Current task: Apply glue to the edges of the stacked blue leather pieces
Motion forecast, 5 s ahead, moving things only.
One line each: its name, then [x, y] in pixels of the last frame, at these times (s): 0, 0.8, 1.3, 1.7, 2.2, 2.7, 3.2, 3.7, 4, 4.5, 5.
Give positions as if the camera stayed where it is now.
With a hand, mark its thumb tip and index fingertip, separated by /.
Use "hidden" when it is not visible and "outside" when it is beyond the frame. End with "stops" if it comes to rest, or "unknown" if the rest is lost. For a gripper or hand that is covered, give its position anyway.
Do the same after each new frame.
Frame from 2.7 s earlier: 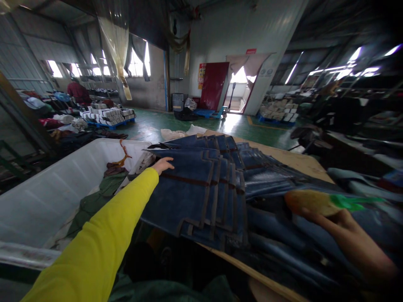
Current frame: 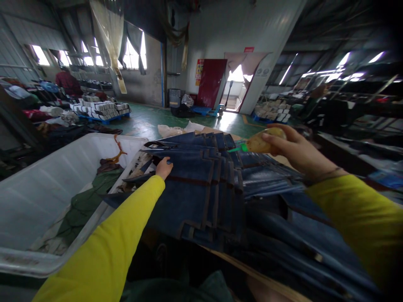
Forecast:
glue bottle with green nozzle: [262, 142] [233, 145] [231, 146] [230, 147] [230, 153] [232, 164] [233, 173] [233, 202] [235, 211] [234, 211] [231, 189]
right hand: [264, 136]/[265, 127] [228, 141]/[233, 132] [226, 144]/[230, 137] [225, 144]/[229, 137] [226, 152]/[228, 143] [230, 164]/[231, 151] [233, 176]/[232, 159] [236, 209]/[230, 184] [238, 221]/[231, 193] [237, 228]/[230, 199] [230, 200]/[229, 178]

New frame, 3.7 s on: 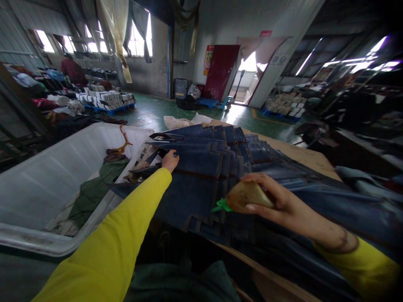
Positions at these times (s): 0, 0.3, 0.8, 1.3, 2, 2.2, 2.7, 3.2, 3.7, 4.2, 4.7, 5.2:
glue bottle with green nozzle: [246, 198] [248, 208] [248, 208] [245, 184] [246, 181] [243, 179] [243, 171] [241, 154] [245, 156] [257, 147] [256, 158] [257, 161]
right hand: [249, 205]/[243, 179] [251, 218]/[245, 188] [249, 225]/[244, 195] [243, 196]/[243, 173] [245, 192]/[244, 170] [242, 188]/[241, 166] [242, 181]/[243, 161] [238, 161]/[239, 145] [246, 157]/[245, 144] [255, 145]/[261, 138] [256, 156]/[257, 146] [256, 159]/[257, 149]

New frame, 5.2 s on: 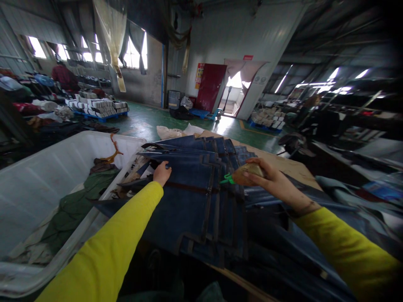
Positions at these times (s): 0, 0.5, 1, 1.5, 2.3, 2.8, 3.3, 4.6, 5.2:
glue bottle with green nozzle: [246, 174] [249, 183] [250, 203] [255, 229] [250, 220] [246, 197] [242, 181] hidden [255, 178]
right hand: [245, 173]/[246, 162] [248, 185]/[246, 170] [252, 208]/[249, 188] [259, 237]/[250, 212] [252, 228]/[245, 206] [246, 205]/[246, 188] [241, 188]/[241, 172] unknown

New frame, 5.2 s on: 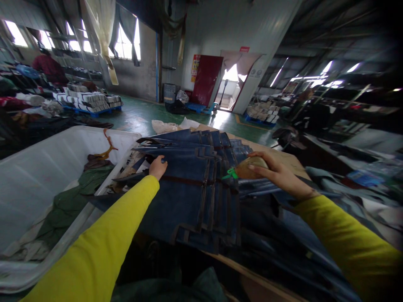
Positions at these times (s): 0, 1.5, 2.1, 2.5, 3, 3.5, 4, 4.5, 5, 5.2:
glue bottle with green nozzle: [249, 169] [253, 204] [252, 220] [251, 214] [251, 196] [247, 183] [242, 168] [241, 156] [256, 158] [255, 157]
right hand: [249, 165]/[248, 157] [255, 209]/[250, 190] [254, 230]/[248, 207] [253, 226]/[247, 204] [250, 204]/[248, 185] [248, 192]/[248, 175] [242, 173]/[242, 159] [239, 161]/[242, 147] [256, 157]/[258, 148] [256, 155]/[260, 146]

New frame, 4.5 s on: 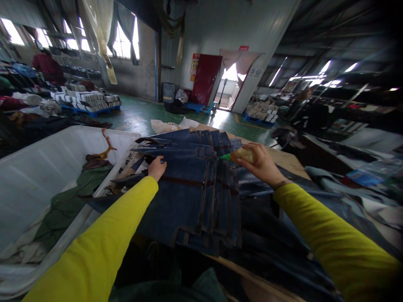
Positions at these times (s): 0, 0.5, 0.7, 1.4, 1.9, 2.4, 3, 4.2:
glue bottle with green nozzle: [241, 156] [257, 158] [256, 157] [257, 169] [259, 175] [261, 184] [267, 212] [266, 225]
right hand: [239, 161]/[243, 147] [257, 157]/[259, 149] [257, 156]/[261, 146] [259, 167]/[257, 155] [261, 172]/[258, 159] [265, 182]/[260, 166] [271, 216]/[263, 192] [271, 236]/[264, 211]

